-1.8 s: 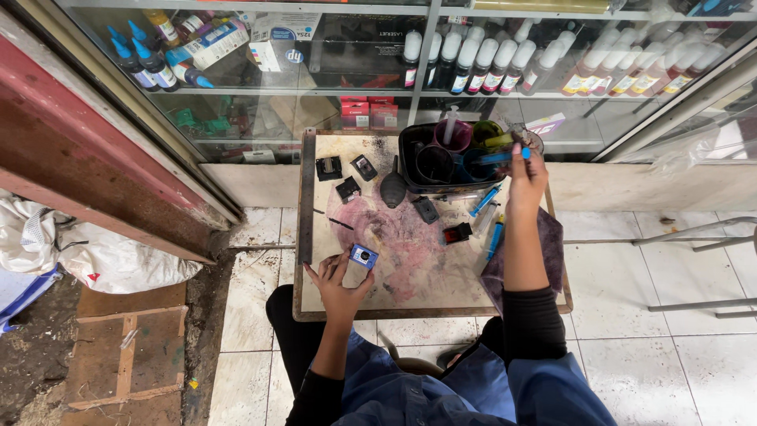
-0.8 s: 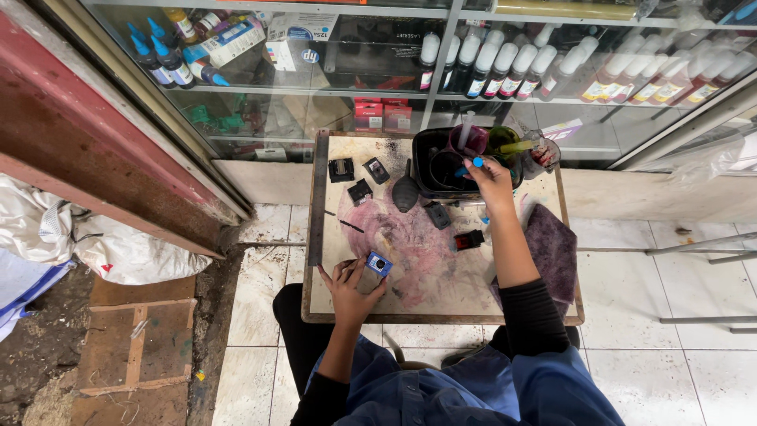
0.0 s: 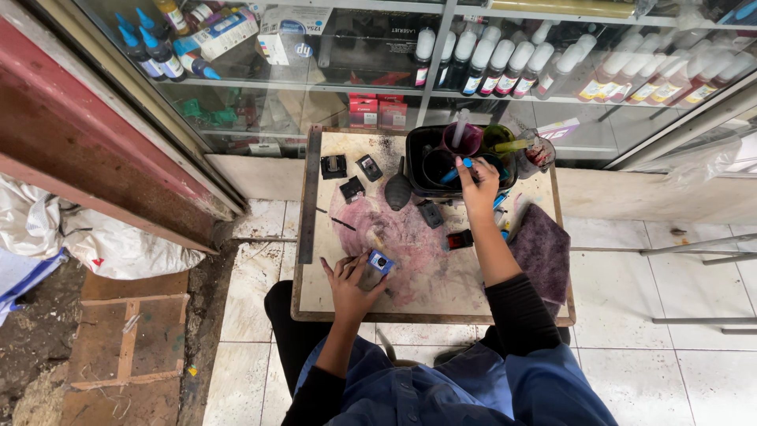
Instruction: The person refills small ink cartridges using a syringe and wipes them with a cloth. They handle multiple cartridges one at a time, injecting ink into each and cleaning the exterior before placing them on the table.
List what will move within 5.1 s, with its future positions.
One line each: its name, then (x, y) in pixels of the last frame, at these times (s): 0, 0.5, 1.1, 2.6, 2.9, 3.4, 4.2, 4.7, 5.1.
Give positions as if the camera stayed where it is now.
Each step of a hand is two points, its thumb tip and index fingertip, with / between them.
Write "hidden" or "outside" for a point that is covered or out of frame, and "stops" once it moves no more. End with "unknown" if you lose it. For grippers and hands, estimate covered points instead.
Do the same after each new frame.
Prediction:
blue-topped ink cartridge: (378, 265) (376, 224) (381, 216) stops
blue syringe with black ink: (457, 170) (457, 175) (456, 172) (458, 171) (458, 171) (460, 171) (462, 171) (490, 158) (475, 175)
left hand: (386, 275)/(369, 254) (384, 238)/(363, 220) (422, 212)/(404, 180) (458, 177)/(458, 174) (456, 177)/(454, 176) (456, 180)/(454, 174) (460, 180)/(460, 170) (401, 209)/(383, 185) (385, 240)/(366, 207)
right hand: (458, 160)/(459, 167) (449, 173)/(454, 163) (453, 168)/(460, 162) (450, 169)/(460, 174) (452, 168)/(462, 174) (452, 168)/(463, 174) (455, 167)/(466, 171) (507, 145)/(504, 164) (478, 176)/(487, 170)

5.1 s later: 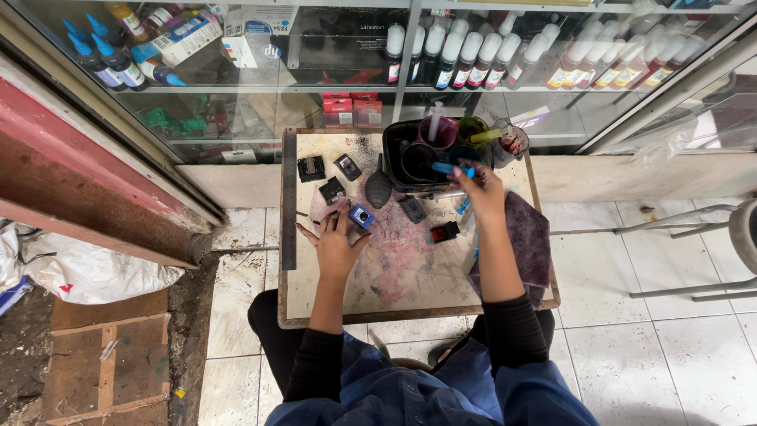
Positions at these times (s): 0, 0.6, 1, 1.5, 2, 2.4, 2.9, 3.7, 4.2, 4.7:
blue-topped ink cartridge: (360, 218) (363, 228) (361, 233) (397, 251) (373, 256) (371, 259) (371, 260) hidden hidden hidden
dark purple cloth: (522, 243) (522, 243) (522, 243) (525, 255) (523, 258) (518, 261) (586, 267) (486, 292) (487, 293) (482, 289)
left hand: (368, 241)/(346, 209) (375, 241)/(354, 220) (374, 250)/(350, 227) (401, 269)/(384, 239) (381, 272)/(357, 248) (376, 273)/(355, 251) (374, 277)/(356, 251) (426, 305)/(421, 287) (421, 300)/(419, 287) (421, 296)/(408, 281)
right hand: (455, 170)/(463, 163) (454, 193)/(467, 169) (528, 261)/(554, 257) (516, 291)/(554, 287) (558, 274)/(560, 274) (534, 270)/(542, 271) (650, 266)/(648, 259) (422, 335)/(409, 317) (422, 328)/(408, 313) (412, 334)/(404, 305)

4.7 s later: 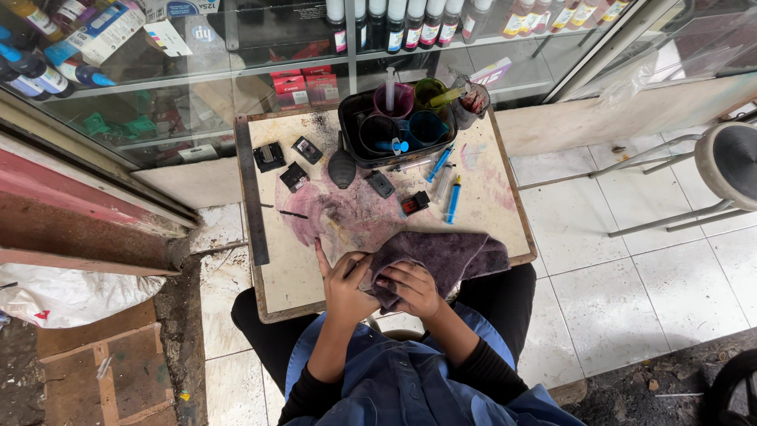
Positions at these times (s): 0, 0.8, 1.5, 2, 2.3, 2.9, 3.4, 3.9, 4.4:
blue-topped ink cartridge: hidden (379, 259) (389, 274) (388, 270) (394, 267) (383, 260) (373, 260) stops
dark purple cloth: (438, 260) (445, 262) (442, 277) (442, 274) (439, 277) (433, 278) (418, 286) (396, 280) (393, 291)
left hand: (392, 272)/(377, 260) (404, 281)/(377, 259) (401, 292)/(391, 265) (404, 285)/(394, 259) (404, 285)/(396, 256) (395, 278)/(385, 252) (390, 279)/(371, 256) (383, 275)/(367, 252) (382, 277)/(368, 250)
right hand: (390, 311)/(379, 283) (409, 267)/(398, 274) (394, 281)/(384, 271) (403, 257)/(400, 282) (396, 264)/(395, 278) (389, 263)/(394, 275) (379, 271)/(377, 254) (394, 230)/(388, 254) (372, 264)/(367, 257)

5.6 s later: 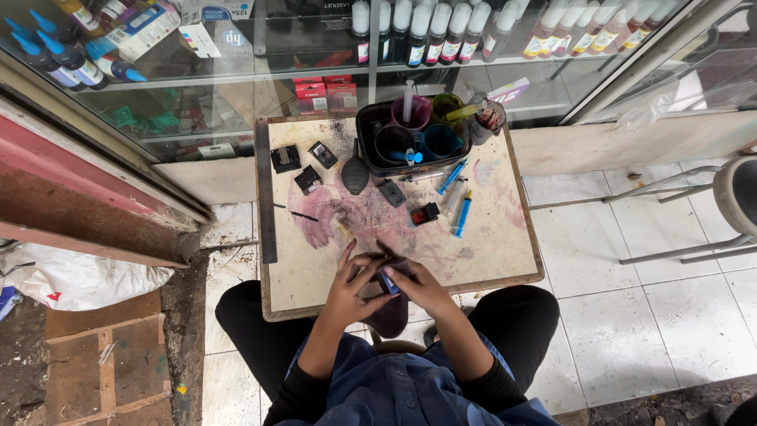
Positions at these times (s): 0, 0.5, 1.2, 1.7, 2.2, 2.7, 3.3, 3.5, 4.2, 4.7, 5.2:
blue-topped ink cartridge: (387, 280) (384, 273) (385, 272) (395, 277) (393, 286) (392, 294) (357, 257) (350, 254) (329, 251) (309, 215) (320, 198)
blue syringe with black ink: (407, 156) (407, 156) (407, 156) (407, 156) (407, 156) (407, 156) (407, 156) (407, 156) (407, 156) (432, 139) (443, 145)
dark purple cloth: (390, 303) (427, 294) (410, 284) (415, 282) (407, 284) (404, 281) (445, 281) (487, 275) (489, 239) stops
left hand: (396, 294)/(387, 262) (392, 286)/(379, 255) (395, 287)/(387, 259) (401, 289)/(390, 263) (412, 301)/(401, 281) (393, 298)/(383, 275) (366, 276)/(351, 249) (361, 269)/(345, 243) (348, 264)/(323, 245) (331, 228)/(305, 206) (337, 213)/(314, 189)
right hand: (383, 264)/(376, 263) (443, 259)/(453, 285) (404, 285)/(399, 277) (408, 266)/(404, 264) (396, 293)/(398, 264) (388, 282)/(382, 260) (467, 244)/(480, 230) (545, 235)/(546, 225) (425, 162)/(436, 137) (438, 146)/(446, 138) (456, 150)/(455, 152)

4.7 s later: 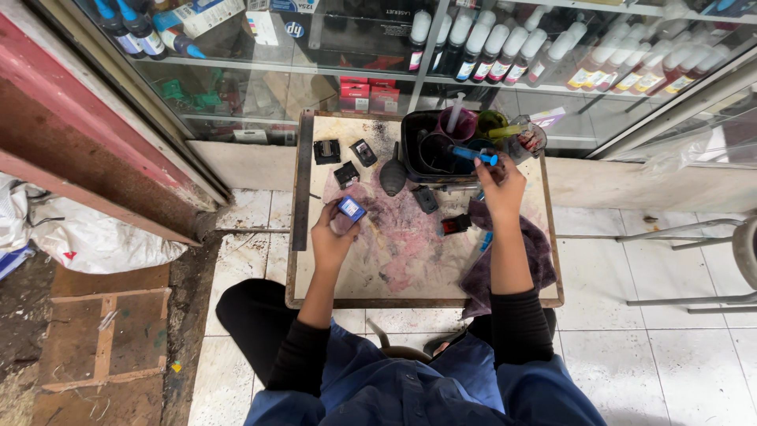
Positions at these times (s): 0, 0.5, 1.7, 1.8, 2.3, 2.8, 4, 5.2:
blue-topped ink cartridge: (350, 209) (362, 195) (369, 193) stops
black ink cartridge with white label: (347, 175) (347, 175) (345, 171) (358, 189) (391, 239) (396, 242) (399, 246) (401, 248)
blue syringe with black ink: (473, 155) (484, 162) (485, 203) (496, 216) (468, 281) (480, 283) (472, 282) (472, 278)
left hand: (359, 226)/(338, 202) (367, 213)/(350, 186) (349, 183)/(335, 169) (358, 203)/(343, 187) (396, 264)/(374, 232) (401, 267)/(380, 238) (403, 271)/(383, 242) (406, 272)/(386, 243)
right hand: (477, 162)/(487, 156) (496, 169)/(494, 171) (508, 214)/(491, 199) (531, 231)/(512, 219) (510, 307)/(481, 290) (524, 305)/(493, 291) (505, 304)/(475, 284) (507, 299)/(483, 290)

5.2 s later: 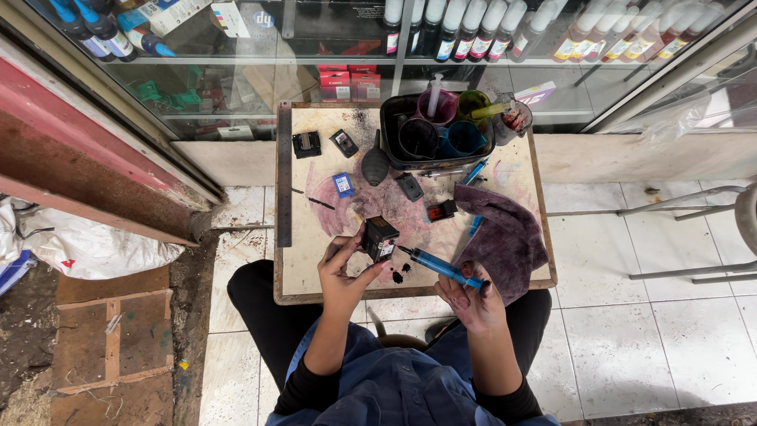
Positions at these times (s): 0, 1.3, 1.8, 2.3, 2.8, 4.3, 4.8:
black ink cartridge with white label: (380, 239) (356, 239) (366, 243) (381, 251) (406, 259) hidden hidden
blue syringe with black ink: (444, 267) (440, 131) (407, 135) stops
dark purple cloth: (503, 240) (503, 240) (495, 245) (523, 288) (461, 260) (434, 279) (433, 279)
left hand: (386, 262)/(363, 234) (356, 245)/(339, 225) (374, 260)/(353, 230) (390, 270)/(368, 235) (413, 279)/(393, 244) (435, 292)/(425, 255) (436, 292)/(424, 254)
right hand: (490, 284)/(466, 276) (467, 123)/(459, 133) (512, 225)/(542, 217) (547, 262)/(548, 286) (447, 258)/(446, 257) (439, 273)/(432, 257) (437, 274)/(431, 258)

